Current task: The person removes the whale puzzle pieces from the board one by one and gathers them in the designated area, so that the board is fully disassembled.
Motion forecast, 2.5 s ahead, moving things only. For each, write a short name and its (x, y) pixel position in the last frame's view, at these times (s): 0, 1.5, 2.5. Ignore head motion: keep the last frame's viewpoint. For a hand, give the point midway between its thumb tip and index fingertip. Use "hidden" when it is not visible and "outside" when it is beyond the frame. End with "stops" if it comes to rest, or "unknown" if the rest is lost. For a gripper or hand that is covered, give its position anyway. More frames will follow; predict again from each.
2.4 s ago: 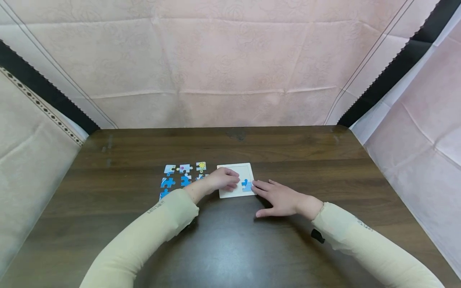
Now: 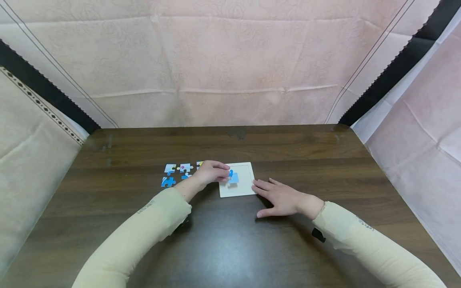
blue whale puzzle corner piece: (233, 178) (208, 189) (208, 191)
left hand: (228, 171) (204, 182) (200, 181)

